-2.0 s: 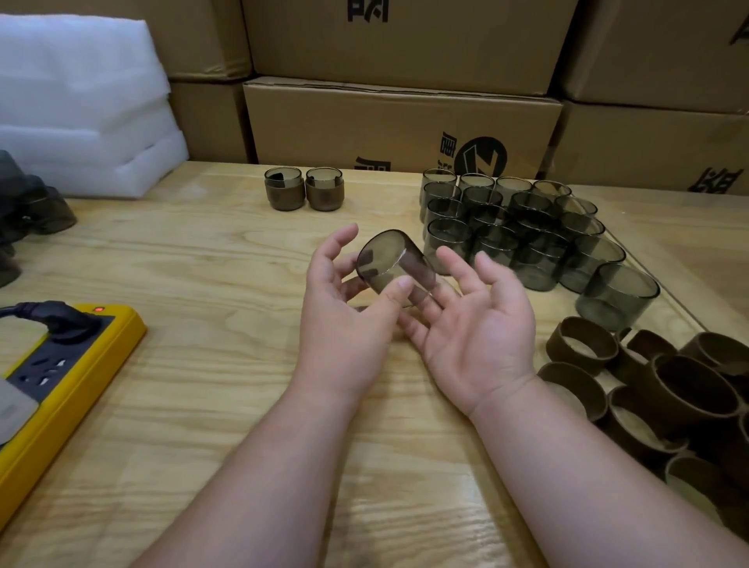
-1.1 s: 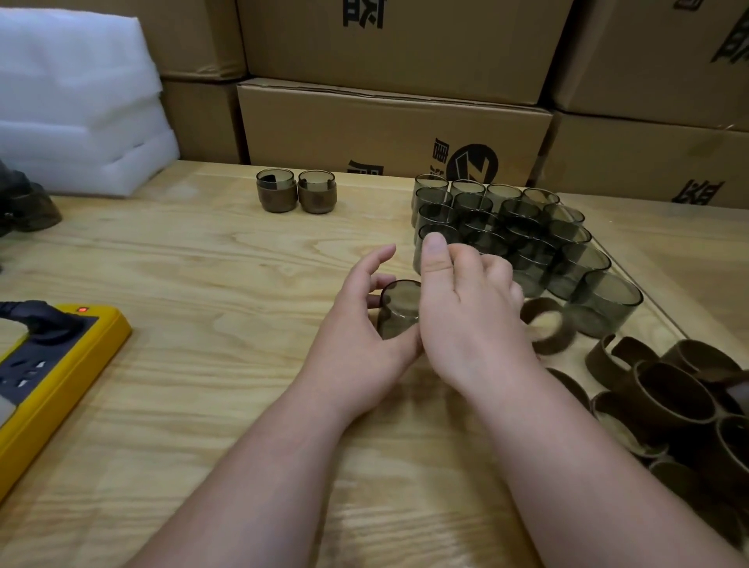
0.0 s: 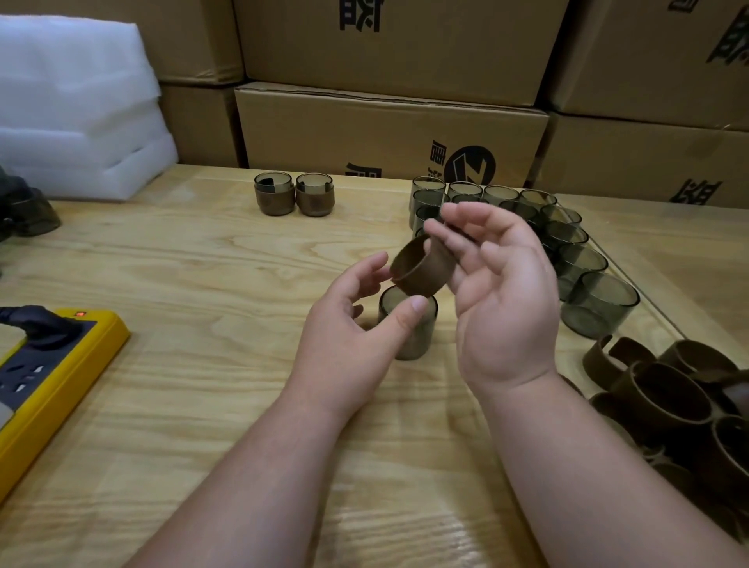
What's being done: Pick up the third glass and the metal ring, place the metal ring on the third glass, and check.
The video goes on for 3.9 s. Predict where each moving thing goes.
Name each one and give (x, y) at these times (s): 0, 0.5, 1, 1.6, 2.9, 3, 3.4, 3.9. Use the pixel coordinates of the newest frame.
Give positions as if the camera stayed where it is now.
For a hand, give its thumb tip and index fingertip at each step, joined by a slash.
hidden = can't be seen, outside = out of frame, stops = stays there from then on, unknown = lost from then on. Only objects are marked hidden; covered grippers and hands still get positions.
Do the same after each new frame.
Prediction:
brown split metal ring: (423, 266) (376, 254) (385, 250) (389, 261) (409, 290) (410, 295) (403, 296) (402, 313)
left hand: (421, 308)/(394, 254) (391, 275)/(357, 240) (372, 268)/(357, 245) (389, 271)/(374, 247) (386, 290)/(398, 273) (373, 282)/(383, 265) (367, 281)/(364, 278) (366, 302)/(357, 290)
right hand: (482, 255)/(459, 214) (410, 269)/(397, 239) (391, 268)/(408, 230) (395, 290)/(410, 222) (416, 300)/(422, 274) (432, 270)/(430, 273) (440, 276)/(421, 272) (435, 294)/(413, 268)

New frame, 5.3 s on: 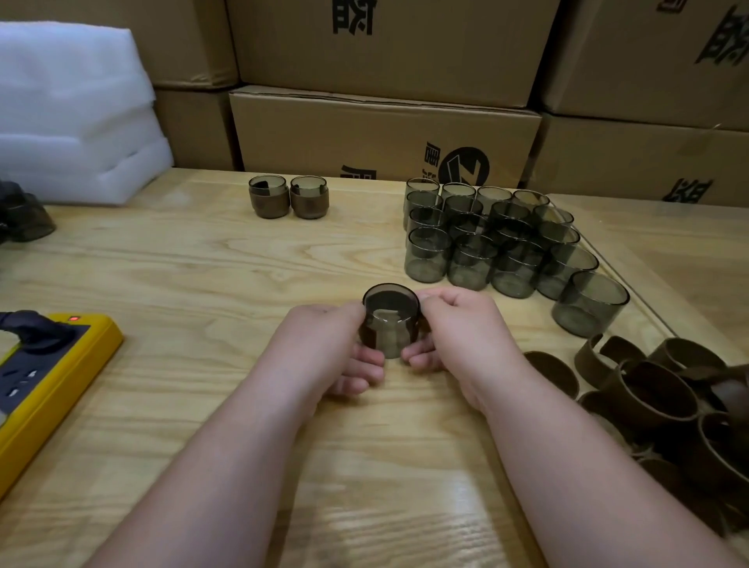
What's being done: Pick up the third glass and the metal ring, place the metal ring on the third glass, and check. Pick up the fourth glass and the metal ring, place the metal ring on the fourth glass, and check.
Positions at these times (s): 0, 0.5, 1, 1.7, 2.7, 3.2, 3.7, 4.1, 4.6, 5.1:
smoky gray glass cup: (390, 320) (388, 293) (374, 296) (336, 230) (345, 199) stops
brown split metal ring: (390, 326) (388, 288) (374, 307) (338, 238) (344, 206) stops
smoky gray glass cup: (590, 305) (590, 305) (590, 305) (590, 305) (590, 305) (590, 305) (590, 305) (590, 305) (595, 305) (437, 306)
left hand: (363, 305)/(374, 327) (368, 290)/(366, 264) (360, 315)/(366, 266) (323, 292)/(320, 259) (329, 288)/(325, 266) (332, 296)/(334, 269) (331, 295)/(340, 271) (328, 295)/(342, 277) (332, 296)/(349, 281) (348, 289)/(361, 270)
right hand: (423, 294)/(403, 297) (406, 284)/(413, 269) (378, 314)/(383, 281) (336, 234)/(345, 219) (350, 241)/(364, 211) (376, 288)/(382, 273) (379, 289)/(380, 276) (463, 289)/(508, 254) (488, 285)/(529, 264) (389, 327)/(397, 295)

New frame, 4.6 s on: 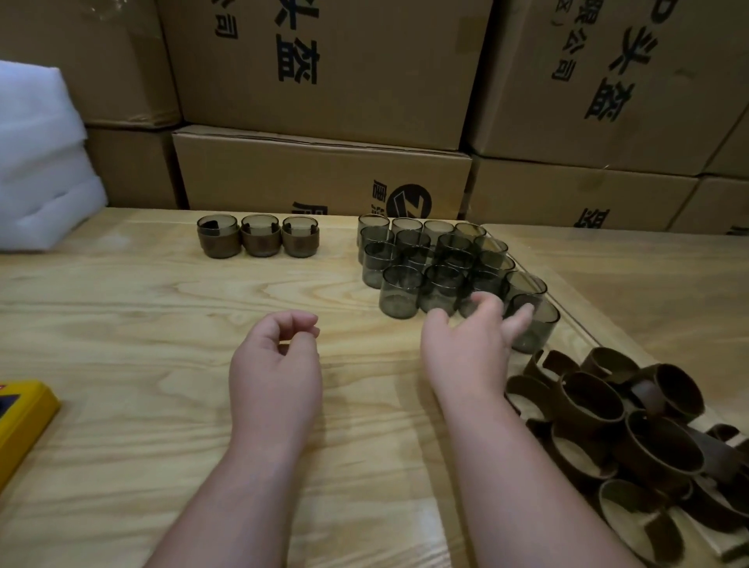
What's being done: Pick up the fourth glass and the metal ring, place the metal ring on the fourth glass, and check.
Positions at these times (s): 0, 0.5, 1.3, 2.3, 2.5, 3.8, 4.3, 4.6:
smoky gray glass cup: (534, 324) (401, 339) (376, 325) (357, 347) (355, 350) (356, 339) (337, 358) (351, 337)
left hand: (298, 337)/(315, 321) (314, 328)/(326, 310) (348, 325)/(361, 324) (350, 337)/(351, 315) (345, 331)/(349, 321) (333, 320)/(349, 306) (324, 320)/(339, 325) (327, 318)/(327, 306)
right hand: (443, 313)/(476, 292) (359, 365)/(364, 333) (378, 312)/(388, 307) (380, 313)/(358, 327) (366, 322)/(359, 320) (363, 348)/(371, 309) (352, 327)/(350, 329) (346, 332)/(363, 314)

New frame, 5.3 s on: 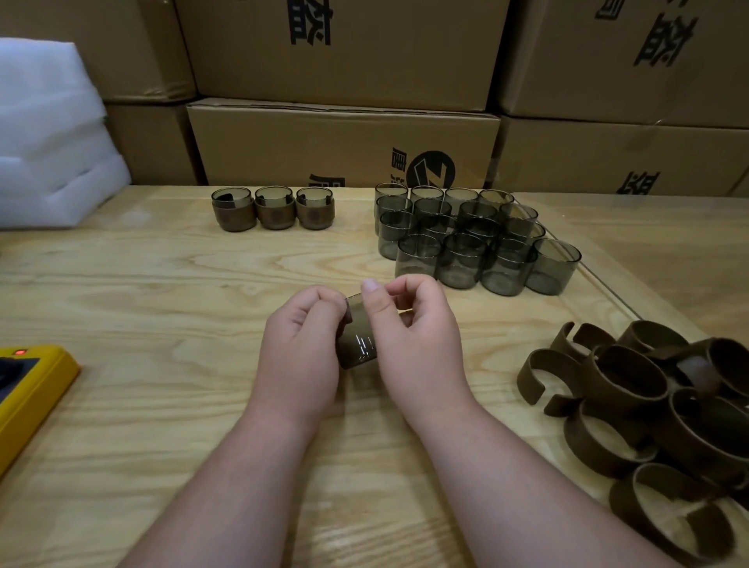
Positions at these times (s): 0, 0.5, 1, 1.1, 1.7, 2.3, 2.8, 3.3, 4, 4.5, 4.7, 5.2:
smoky gray glass cup: (362, 330) (351, 317) (362, 296) (362, 296) (353, 293) (376, 312) (367, 306) (354, 294) (364, 299) (364, 300) (358, 303) (366, 315)
left hand: (340, 302)/(351, 324) (348, 282)/(333, 320) (346, 280)/(341, 270) (360, 298)/(343, 263) (379, 318)/(357, 264) (382, 343)/(383, 273) (388, 346)/(371, 273) (383, 321)/(345, 261) (401, 322)/(351, 264) (354, 298)/(364, 275) (332, 278)/(371, 280) (350, 280)/(371, 295)
right hand: (366, 283)/(382, 289) (377, 291)/(365, 309) (375, 283)/(380, 261) (372, 284)/(385, 259) (359, 296)/(372, 268) (355, 289)/(386, 281) (400, 274)/(384, 285) (364, 292)/(363, 276) (398, 275)/(382, 293) (394, 281)/(383, 304) (382, 278)/(375, 305) (383, 263)/(368, 295)

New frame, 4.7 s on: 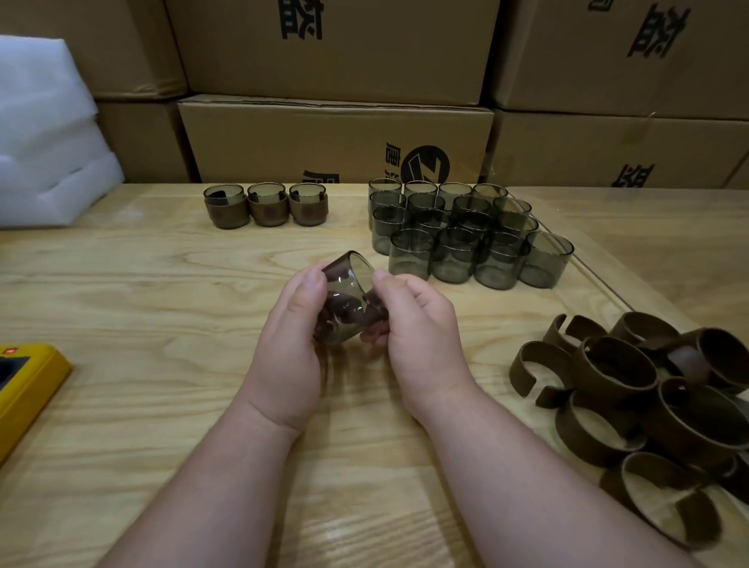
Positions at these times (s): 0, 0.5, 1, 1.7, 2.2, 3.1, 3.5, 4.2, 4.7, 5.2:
smoky gray glass cup: (349, 297) (357, 309) (344, 291) (353, 286) (353, 289) (369, 305) (360, 291) (380, 304) (359, 293) (361, 294)
left hand: (322, 273)/(361, 274) (339, 274)/(363, 290) (348, 280)/(304, 252) (379, 310)/(335, 246) (372, 318)/(365, 259) (387, 349)/(380, 272) (387, 325)/(353, 263) (394, 345)/(382, 275) (380, 325)/(351, 268) (391, 321)/(350, 265)
right hand: (373, 272)/(366, 299) (372, 257)/(358, 289) (371, 302)/(365, 280) (363, 288)/(368, 261) (353, 296)/(362, 265) (395, 262)/(381, 280) (395, 284)/(377, 275) (382, 264)/(372, 279) (404, 276)/(423, 253) (410, 282)/(435, 264)

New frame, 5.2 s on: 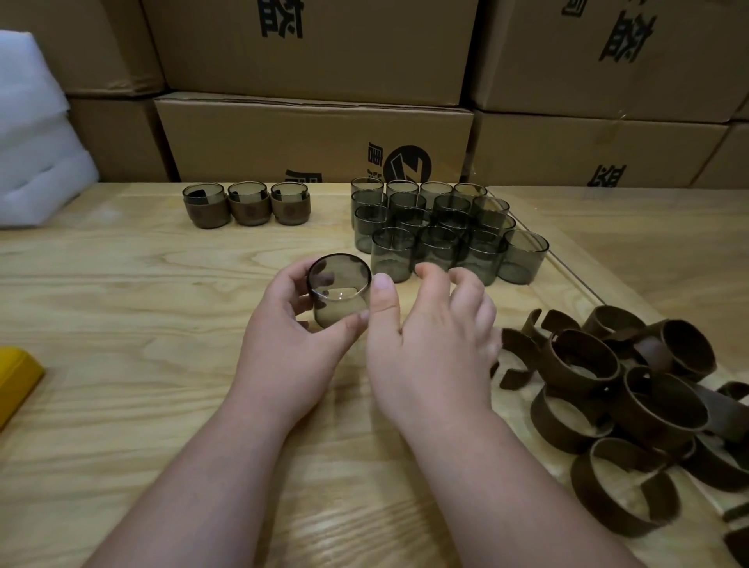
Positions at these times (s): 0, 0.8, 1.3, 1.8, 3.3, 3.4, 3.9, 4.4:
smoky gray glass cup: (341, 292) (356, 312) (361, 321) stops
brown split metal ring: (510, 358) (421, 303) (420, 276) (372, 276) (362, 295) (363, 295) (363, 299) (362, 302)
left hand: (371, 318)/(330, 263) (381, 338)/(349, 282) (386, 346)/(350, 268) (367, 318)/(349, 264) (347, 318)/(338, 274) (349, 317)/(340, 272) (353, 312)/(349, 278) (320, 282)/(332, 276)
right hand: (387, 279)/(414, 261) (406, 306)/(422, 273) (396, 271)/(440, 233) (338, 287)/(381, 237) (374, 314)/(377, 266) (377, 314)/(381, 268) (379, 310)/(376, 272) (407, 277)/(390, 281)

